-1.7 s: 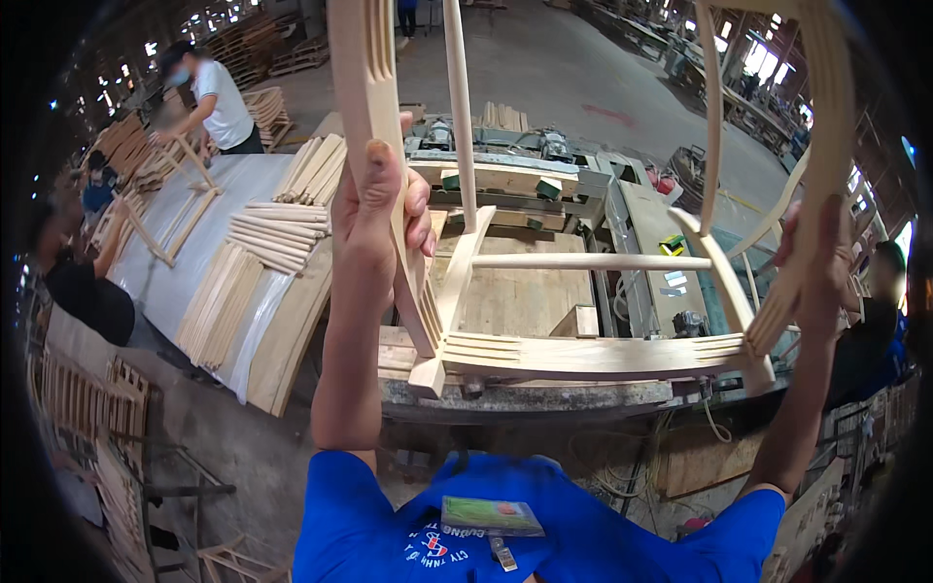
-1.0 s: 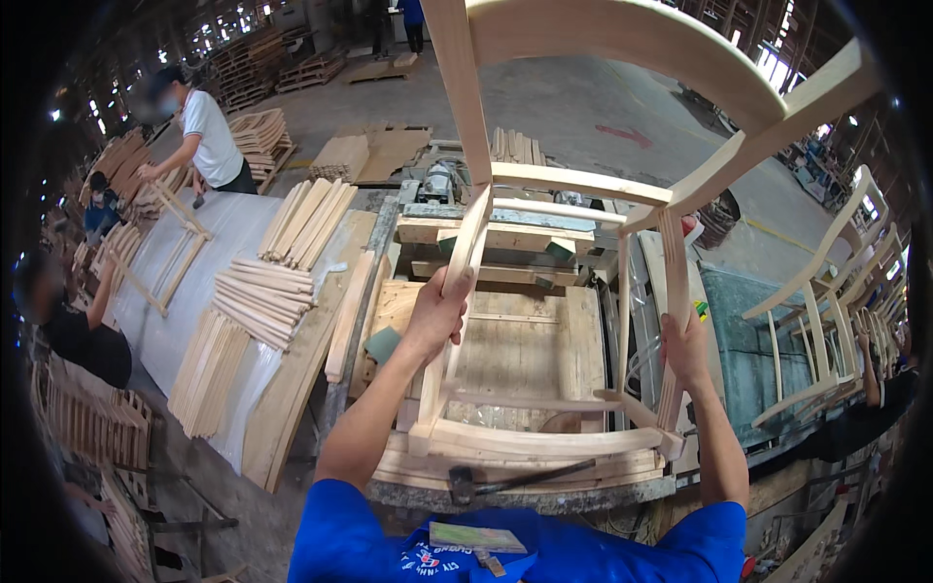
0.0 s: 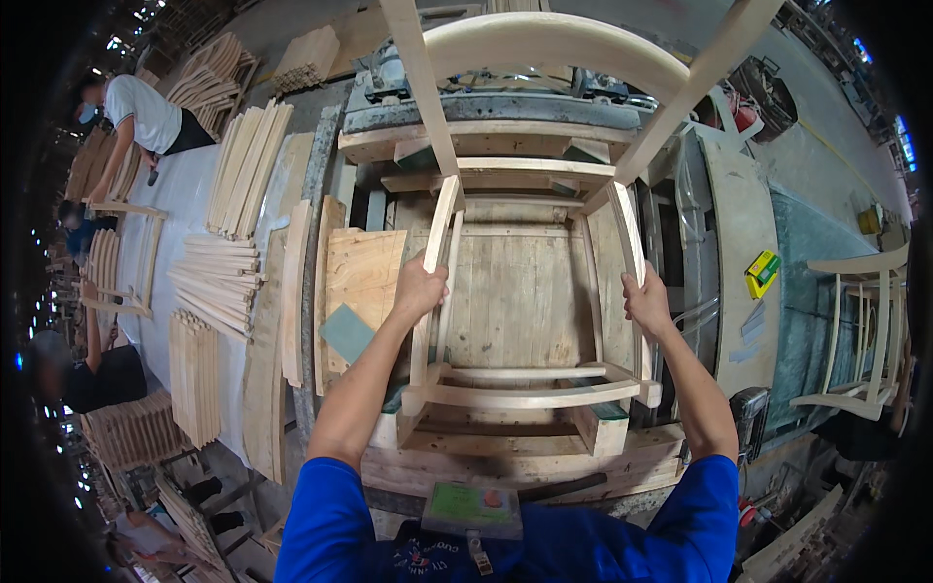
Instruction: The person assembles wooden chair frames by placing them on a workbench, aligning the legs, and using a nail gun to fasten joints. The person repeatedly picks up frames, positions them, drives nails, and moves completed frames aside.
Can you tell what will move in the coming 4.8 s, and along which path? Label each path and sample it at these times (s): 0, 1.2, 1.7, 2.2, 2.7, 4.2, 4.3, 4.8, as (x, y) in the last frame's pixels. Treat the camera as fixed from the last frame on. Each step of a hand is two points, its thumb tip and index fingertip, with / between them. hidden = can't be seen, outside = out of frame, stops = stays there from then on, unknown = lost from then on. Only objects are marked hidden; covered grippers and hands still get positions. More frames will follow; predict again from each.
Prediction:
wooden chair frame: (532, 211) (509, 247) (501, 238) stops
left hand: (440, 269)/(440, 260) (419, 299)/(383, 258) (403, 301)/(380, 262) (415, 276)/(368, 249) (417, 273)/(375, 239) (405, 276)/(381, 239) stops
right hand: (620, 274)/(624, 265) (670, 285)/(668, 280) (675, 365)/(685, 351) (717, 434)/(731, 429) (666, 341)/(667, 330) (715, 433)/(734, 421) (715, 434)/(734, 422) (703, 436)/(720, 421)

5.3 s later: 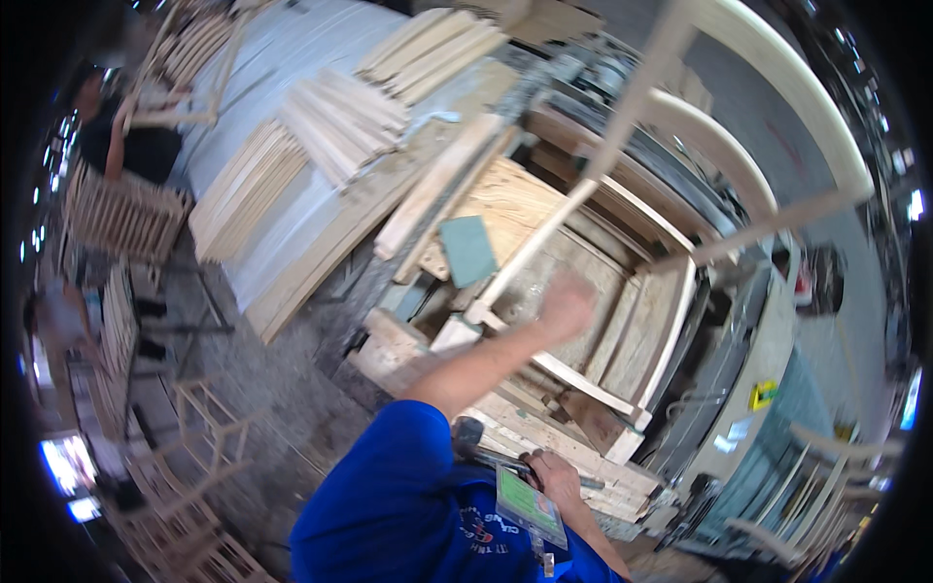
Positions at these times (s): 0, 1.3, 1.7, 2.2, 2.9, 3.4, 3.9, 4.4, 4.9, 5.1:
black rubber mallet: (503, 455) (658, 472) (613, 535) (564, 493) (509, 440) (487, 417) stops
pneumatic nail gun: (700, 503) (700, 503) (700, 503) (700, 503) (700, 503) (695, 501) (753, 451) (665, 398) stops
left hand: (595, 314)/(588, 297) (577, 351)/(567, 351) (575, 355)/(567, 354) (566, 352)/(556, 339) (567, 350)/(554, 340) (552, 430)/(552, 421) (549, 466)/(548, 449) (666, 414)/(674, 423) (665, 406)/(676, 417) (669, 406)/(680, 422)
right hand: (526, 473)/(529, 459) (669, 489)/(648, 492) (668, 496)/(647, 502) (703, 498)/(691, 490) (526, 464)/(540, 458) (695, 497)/(715, 493) (770, 437)/(755, 450) (655, 351)/(648, 374) stops

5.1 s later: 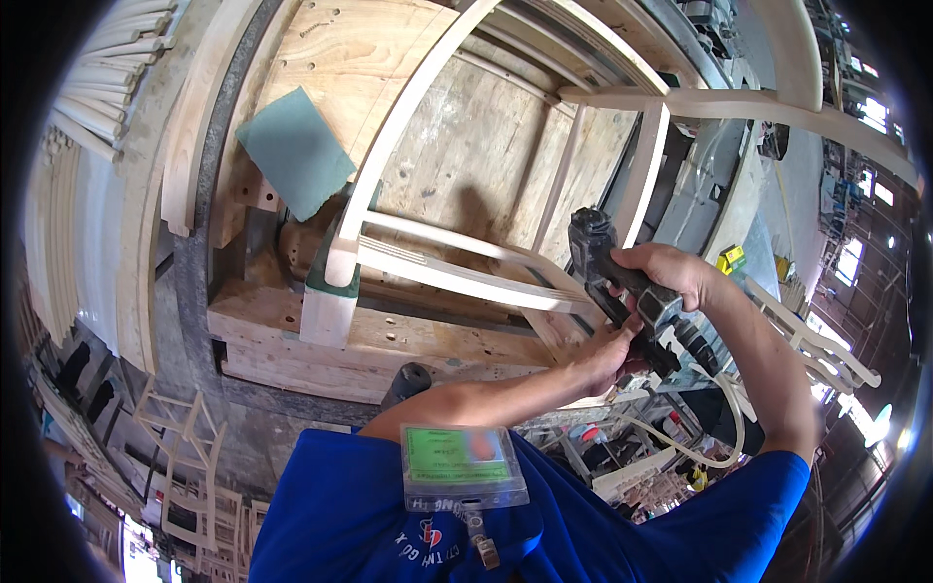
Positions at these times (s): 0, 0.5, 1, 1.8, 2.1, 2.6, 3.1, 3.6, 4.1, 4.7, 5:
pneumatic nail gun: (627, 289) (625, 148) (634, 129) (574, 58) (574, 45) (589, 80) (462, 237) (448, 244) (490, 179) (455, 104) (457, 105)
left hand: (641, 312)/(652, 325) (562, 115)/(572, 126) (579, 80)/(588, 92) (505, 64)/(536, 68) (511, 52)/(537, 51) (494, 73)/(536, 75) (444, 244)/(449, 246) (425, 259)/(434, 267) (496, 170)/(471, 155) (458, 37)/(441, 18) (458, 37)/(440, 19)
right hand: (614, 251)/(611, 279) (593, 182)/(608, 135) (593, 142)/(610, 114) (570, 111)/(551, 80) (567, 90)/(544, 61) (600, 124)/(572, 69) (499, 180)/(466, 189) (479, 194)/(442, 206) (486, 150)/(492, 166) (456, 80)/(446, 99) (457, 82)/(447, 100)

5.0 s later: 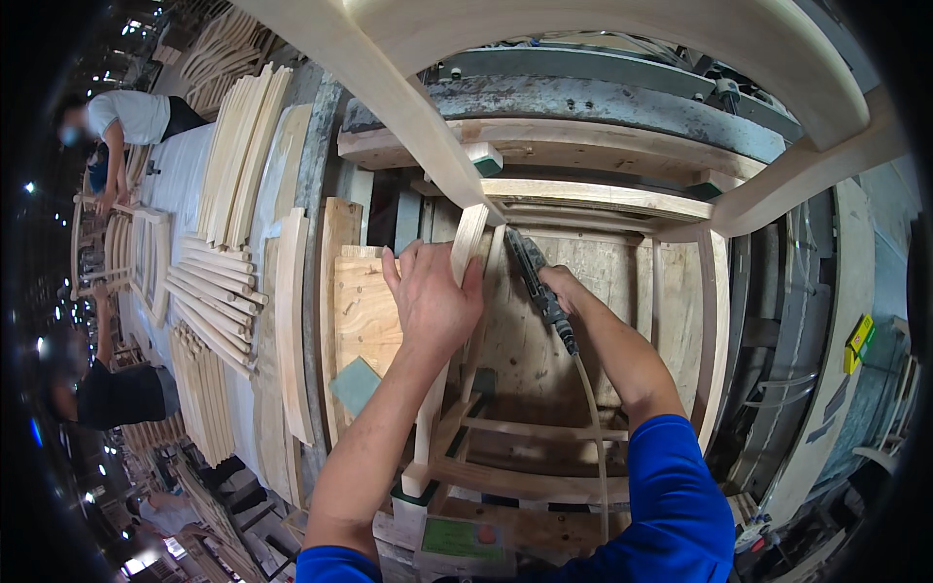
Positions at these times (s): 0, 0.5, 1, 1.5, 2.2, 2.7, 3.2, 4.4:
pneumatic nail gun: (539, 287) (516, 367) (516, 384) (577, 325) (624, 292) (617, 313) (623, 366) (687, 523)
left hand: (474, 265)/(452, 252) (478, 260)/(456, 250) (480, 259)/(459, 249) (471, 263)/(450, 253) (473, 263)/(454, 252) (479, 257)/(461, 248) (481, 256)/(460, 244) (469, 286)/(435, 228)
right hand: (530, 266)/(528, 286) (518, 359)/(530, 328) (509, 375)/(514, 340) (572, 309)/(559, 327) (630, 267)/(603, 277) (618, 278)/(608, 292) (607, 374)/(607, 372) (723, 516)/(742, 493)

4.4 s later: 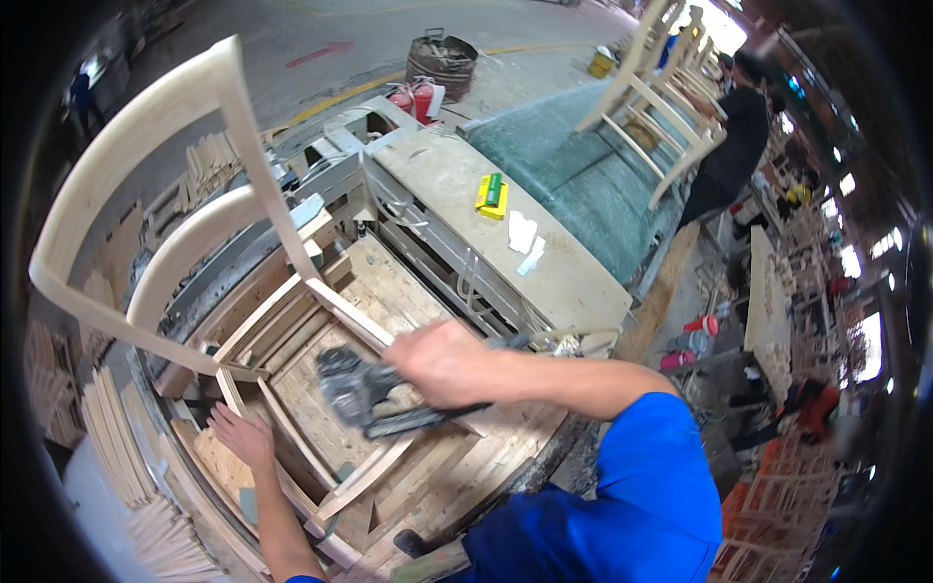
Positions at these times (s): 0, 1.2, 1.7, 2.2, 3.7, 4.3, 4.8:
wooden chair frame: (277, 328) (277, 328) (275, 303) (270, 255) (699, 105) (690, 103) (778, 157)
pneumatic nail gun: (386, 394) (578, 314) stops
left hand: (250, 414)/(213, 397) (264, 457)/(236, 439) (253, 431)/(226, 413) (247, 421)/(212, 397) (645, 173)/(642, 181) (637, 143)/(632, 150) (794, 252)/(793, 241)
right hand: (422, 371)/(400, 352) (510, 306)/(517, 279) (388, 331)/(391, 328) (448, 309)/(444, 297) (706, 228)/(710, 229) (670, 170)/(673, 173) (659, 146)/(654, 148)

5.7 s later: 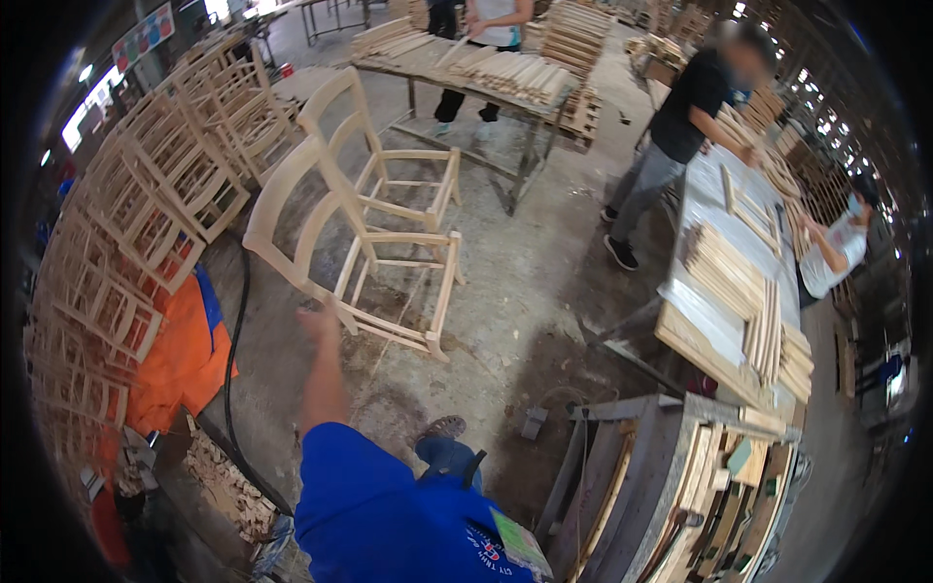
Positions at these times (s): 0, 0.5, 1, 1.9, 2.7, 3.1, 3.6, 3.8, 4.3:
wooden chair frame: (357, 270) (363, 249) (366, 287) (525, 106) (852, 459) (815, 564) (783, 568) (774, 567) (736, 552)
left hand: (344, 286)/(312, 301) (265, 236)/(252, 233) (323, 210)/(306, 204) (159, 136)/(189, 13) (870, 334)/(849, 356) (845, 516)/(836, 510) (797, 530)/(798, 525) (787, 531)/(790, 525) (758, 517)/(760, 514)
right hand: (678, 569)/(693, 567) (673, 542)/(692, 538) (634, 483)/(632, 480) (638, 390)/(641, 398) unknown

